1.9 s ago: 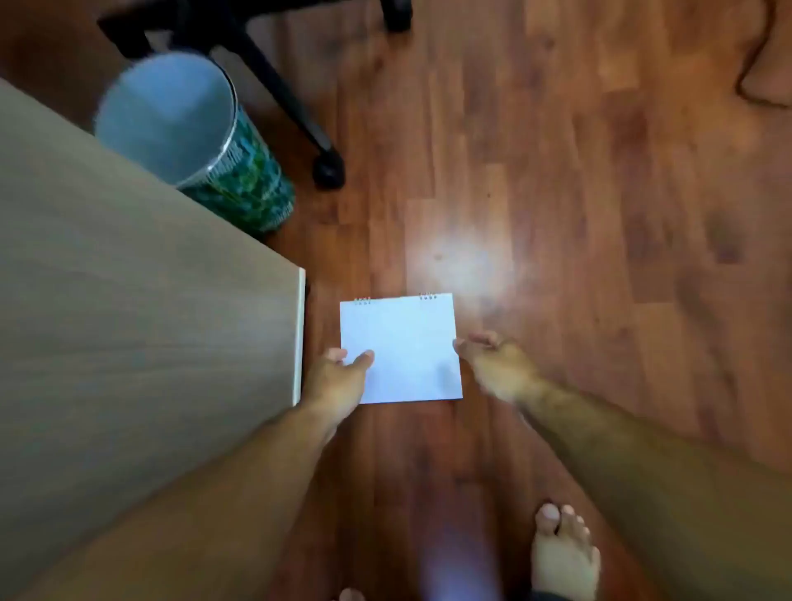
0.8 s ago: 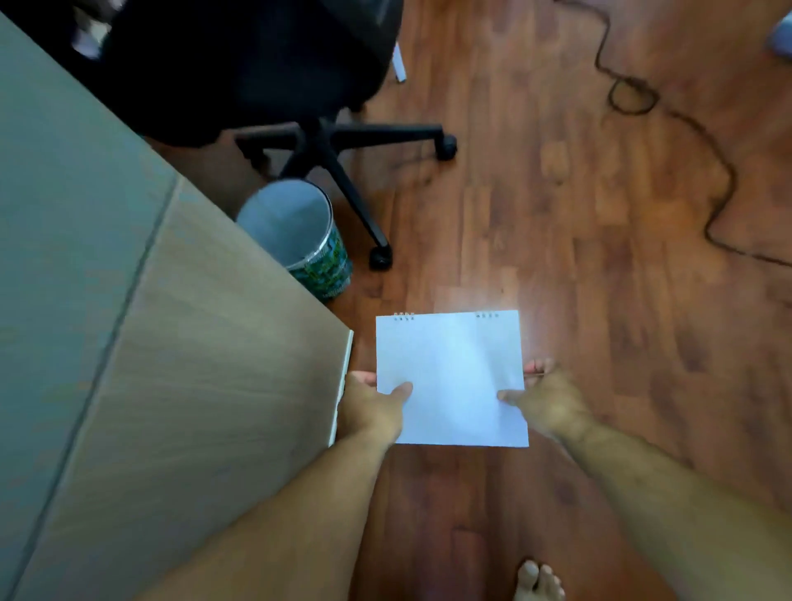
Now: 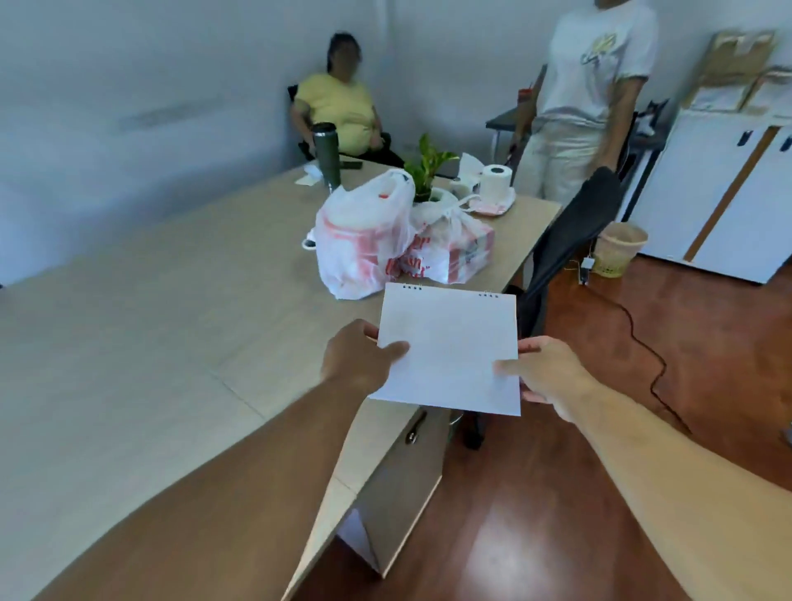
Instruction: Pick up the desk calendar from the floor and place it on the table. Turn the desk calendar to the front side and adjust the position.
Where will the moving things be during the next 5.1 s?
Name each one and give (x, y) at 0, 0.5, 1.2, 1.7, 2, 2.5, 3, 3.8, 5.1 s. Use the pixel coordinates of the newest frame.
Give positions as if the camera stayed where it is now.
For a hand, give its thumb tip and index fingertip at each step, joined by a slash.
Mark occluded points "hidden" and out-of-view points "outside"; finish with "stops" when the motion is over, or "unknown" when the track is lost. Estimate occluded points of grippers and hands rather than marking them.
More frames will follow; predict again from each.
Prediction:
spiral-bound desk calendar: (447, 348) outside outside outside outside outside outside outside outside
left hand: (401, 340)/(379, 340) outside outside outside outside outside outside outside outside
right hand: (495, 373)/(505, 356) (38, 501)/(78, 461) outside outside outside outside outside outside outside

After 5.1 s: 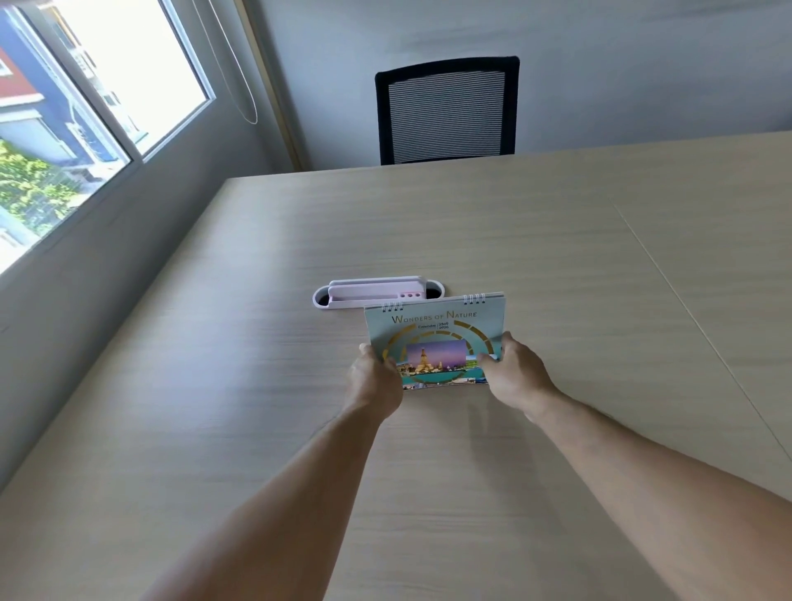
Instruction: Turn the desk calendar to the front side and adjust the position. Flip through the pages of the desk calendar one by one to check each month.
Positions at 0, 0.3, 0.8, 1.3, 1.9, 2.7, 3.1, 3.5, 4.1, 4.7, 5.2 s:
spiral-bound desk calendar: (437, 343) (441, 342) (441, 345) (439, 375) (448, 380) (457, 381) (465, 384) (467, 384) (458, 375) (455, 361) (446, 366)
left hand: (384, 356)/(380, 355) (386, 361)/(394, 345) (381, 354)/(391, 350) (370, 364)/(369, 368) (452, 467)/(449, 400) (467, 443)/(452, 424) (486, 432)/(464, 406) (478, 364)/(457, 362) (422, 289)/(414, 265) (405, 308)/(383, 348) (397, 329)/(384, 343)
right hand: (480, 353)/(489, 348) (475, 354)/(483, 339) (482, 361)/(487, 347) (504, 393)/(494, 371) (508, 390)/(493, 392) (539, 342)/(496, 372) (546, 336)/(504, 358) (576, 324)/(519, 342) (546, 350)/(515, 359) (527, 325)/(505, 356) (525, 319)/(492, 346)

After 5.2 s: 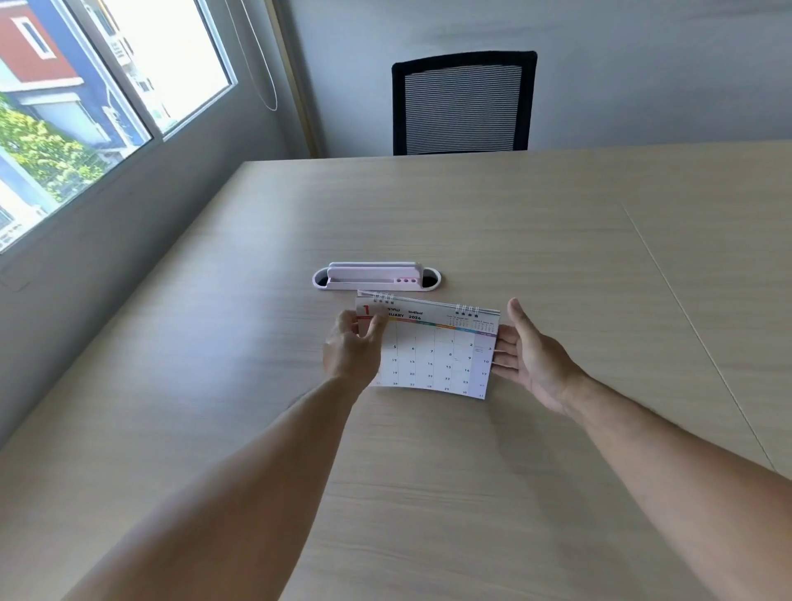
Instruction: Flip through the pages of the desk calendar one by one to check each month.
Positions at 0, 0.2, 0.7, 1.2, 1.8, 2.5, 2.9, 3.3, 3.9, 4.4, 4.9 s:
spiral-bound desk calendar: (427, 344) (427, 343) (429, 344) (428, 345) (426, 366) (425, 371) (432, 366) (428, 367) (432, 344) (430, 347) (427, 367)
left hand: (382, 305)/(371, 320) (393, 336)/(350, 334) (380, 359)/(370, 351) (378, 358)/(370, 348) (365, 371)/(360, 379) (363, 369)/(353, 379) (349, 333)/(357, 348) (363, 310)/(366, 304) (385, 296)/(374, 283) (375, 371)/(385, 358) (373, 359)/(362, 351)
right hand: (506, 301)/(476, 329) (499, 305)/(475, 327) (499, 309)/(474, 333) (499, 308)/(476, 334) (515, 308)/(490, 341) (497, 376)/(509, 367) (503, 356)/(503, 379) (510, 313)/(500, 332) (493, 289)/(493, 280) (474, 352)/(483, 361) (483, 381)/(487, 382)

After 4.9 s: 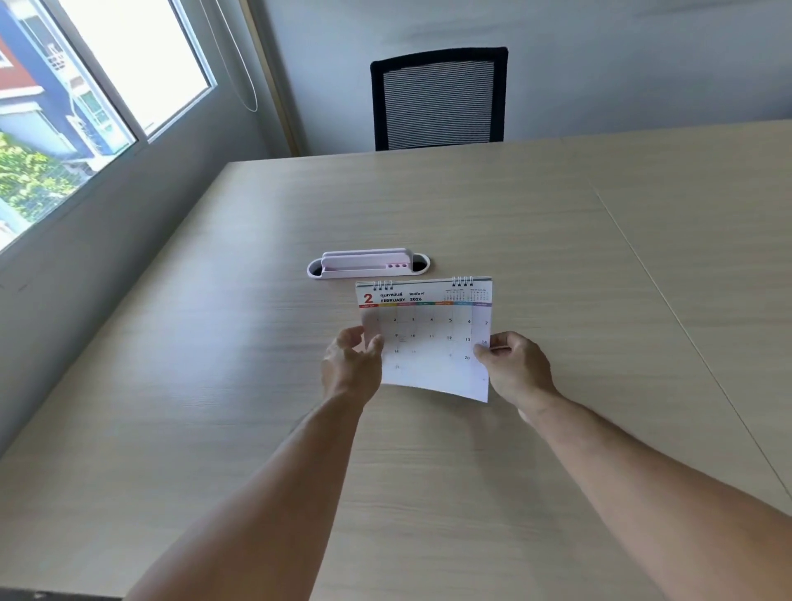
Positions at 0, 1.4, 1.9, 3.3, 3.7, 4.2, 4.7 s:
spiral-bound desk calendar: (424, 337) (427, 314) (427, 319) (429, 348) (428, 351) (429, 327) (426, 317)
left hand: (375, 332)/(363, 327) (352, 250)/(342, 229) (363, 299)/(346, 275) (367, 346)/(352, 338) (360, 346)/(357, 340) (350, 338)/(357, 326) (350, 245)/(339, 244)
right hand: (476, 345)/(480, 347) (490, 251)/(491, 255) (503, 273)/(499, 280) (488, 345)/(490, 345) (487, 347)/(497, 344) (517, 300)/(501, 292) (488, 247)/(493, 243)

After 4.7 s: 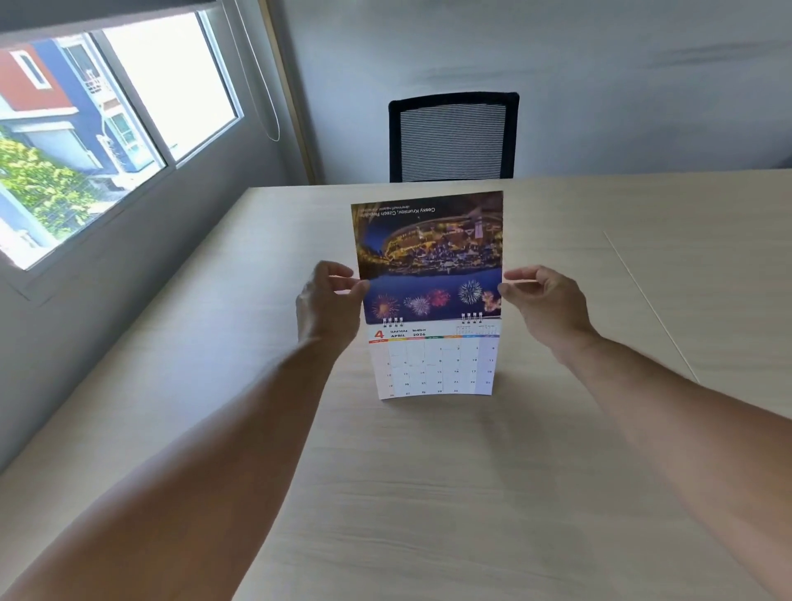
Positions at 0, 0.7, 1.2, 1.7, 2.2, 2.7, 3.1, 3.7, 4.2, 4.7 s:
spiral-bound desk calendar: (436, 349) (436, 358) (436, 359) (438, 379) (438, 377) (442, 374) (433, 358) stops
left hand: (366, 277)/(355, 275) (361, 348)/(356, 340) (382, 375)/(378, 360) (368, 380)/(368, 359) (366, 393)/(363, 376) (365, 387)/(371, 357) (367, 297)/(360, 298) (380, 289)/(380, 296) (372, 304)/(357, 306) (387, 376)/(383, 363)
right hand: (498, 285)/(503, 280) (510, 366)/(495, 353) (485, 384)/(479, 370) (494, 385)/(495, 386) (498, 378)/(505, 384) (508, 356)/(504, 350) (515, 320)/(503, 296) (479, 297)/(491, 285) (509, 310)/(502, 320) (481, 378)/(489, 367)

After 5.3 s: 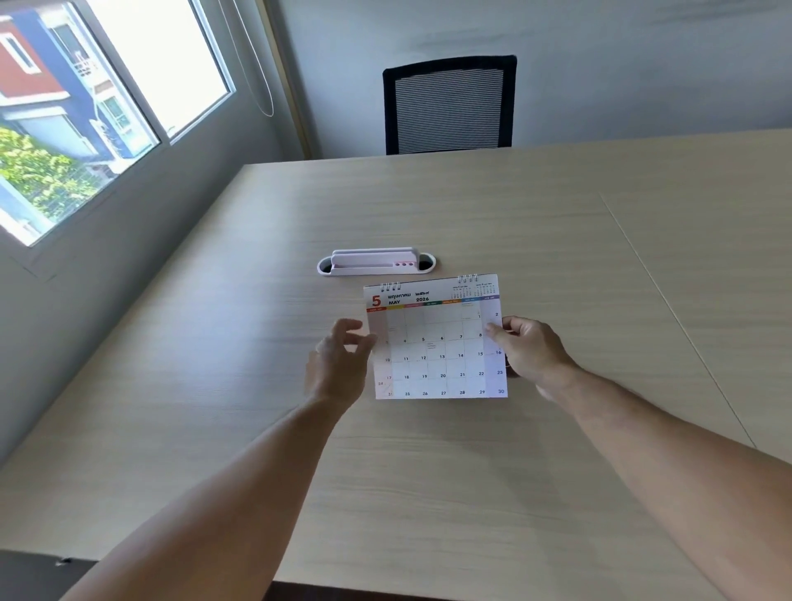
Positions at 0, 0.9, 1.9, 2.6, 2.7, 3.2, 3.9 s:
spiral-bound desk calendar: (436, 338) (430, 316) (434, 319) (429, 326) (423, 322) (338, 276) (288, 261)
left hand: (373, 337)/(364, 326) (359, 248)/(356, 253) (373, 270)/(372, 323) (356, 284)/(370, 305) (352, 281)/(366, 299) (274, 236)/(291, 254) (235, 224)/(250, 240)
right hand: (487, 327)/(483, 335) (533, 233)/(497, 252) (482, 273)/(485, 314) (487, 271)/(479, 303) (478, 262)/(475, 296) (390, 227)/(389, 249) (326, 221)/(331, 240)

